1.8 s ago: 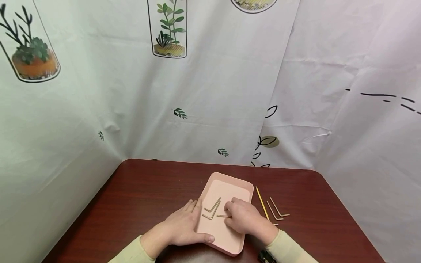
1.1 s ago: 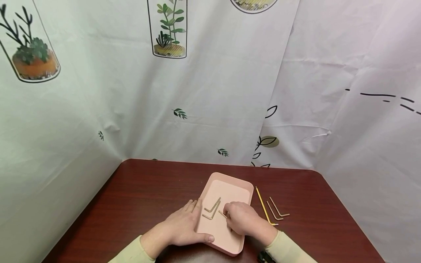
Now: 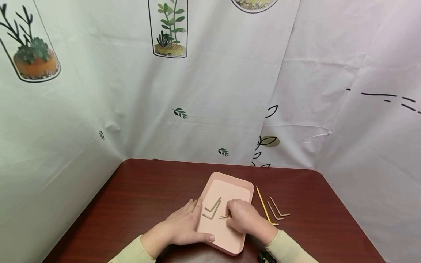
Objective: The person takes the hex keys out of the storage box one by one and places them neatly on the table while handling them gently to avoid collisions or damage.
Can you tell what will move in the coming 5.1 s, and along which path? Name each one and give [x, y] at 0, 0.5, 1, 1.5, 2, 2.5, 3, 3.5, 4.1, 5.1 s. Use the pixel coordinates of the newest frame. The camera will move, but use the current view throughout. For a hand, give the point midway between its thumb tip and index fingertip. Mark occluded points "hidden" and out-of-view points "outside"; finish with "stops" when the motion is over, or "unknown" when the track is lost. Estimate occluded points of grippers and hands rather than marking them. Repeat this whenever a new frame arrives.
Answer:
small metal hex key: [226, 216] [226, 215] [228, 214] [228, 212] [228, 207] [232, 203] [241, 200] [249, 198] [257, 196] [271, 196]
right hand: [229, 222] [229, 222] [231, 221] [230, 219] [229, 213] [233, 209] [242, 206] [250, 204] [259, 202] [272, 202]

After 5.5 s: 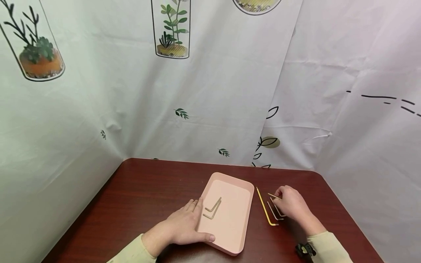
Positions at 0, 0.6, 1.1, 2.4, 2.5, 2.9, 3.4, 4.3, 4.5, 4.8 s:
small metal hex key: [275, 197] [281, 196] [285, 196] [286, 197] [286, 198] [284, 201] stops
right hand: [276, 202] [283, 201] [287, 201] [288, 203] [288, 203] [286, 205] [283, 206] [281, 204] [279, 201] [276, 199]

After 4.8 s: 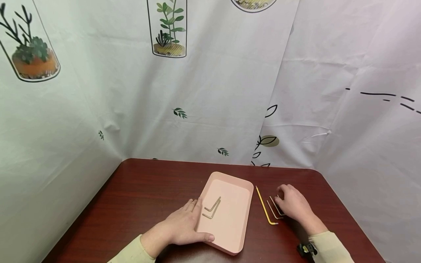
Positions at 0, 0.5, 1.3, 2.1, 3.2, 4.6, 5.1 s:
right hand: [276, 198] [274, 195] [265, 196] [258, 197] [249, 198] [230, 202] [222, 201]

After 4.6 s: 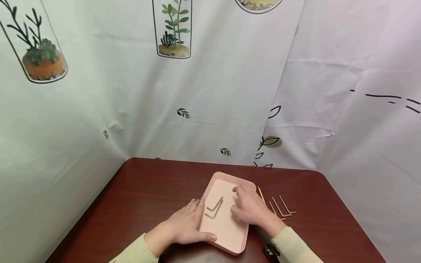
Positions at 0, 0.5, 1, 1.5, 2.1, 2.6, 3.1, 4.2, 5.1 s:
small metal hex key: [217, 211] [217, 211] [217, 211] [217, 211] [217, 211] [219, 209] [223, 211] [226, 205] [225, 203]
right hand: [232, 202] [225, 201] [220, 200] [217, 201] [216, 205] [216, 210] [221, 211] [226, 211] [227, 211]

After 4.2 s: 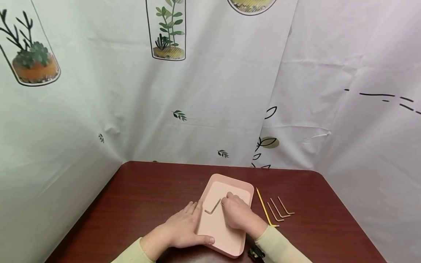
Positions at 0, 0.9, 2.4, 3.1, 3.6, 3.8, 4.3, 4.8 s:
small metal hex key: [223, 207] [223, 205] [229, 201] [236, 199] [238, 198] [239, 198] [243, 199] [246, 198]
right hand: [224, 213] [225, 213] [227, 205] [234, 203] [236, 203] [236, 202] [238, 201] [242, 202]

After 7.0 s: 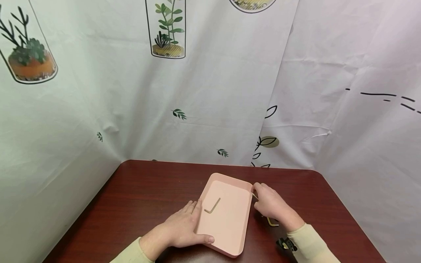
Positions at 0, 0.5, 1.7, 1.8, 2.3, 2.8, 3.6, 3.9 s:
small metal hex key: [257, 197] [258, 197] [261, 196] [262, 195] [267, 195] [269, 195] [272, 195] [273, 195]
right hand: [255, 200] [256, 200] [259, 198] [260, 198] [266, 199] [267, 199] [271, 198] [272, 198]

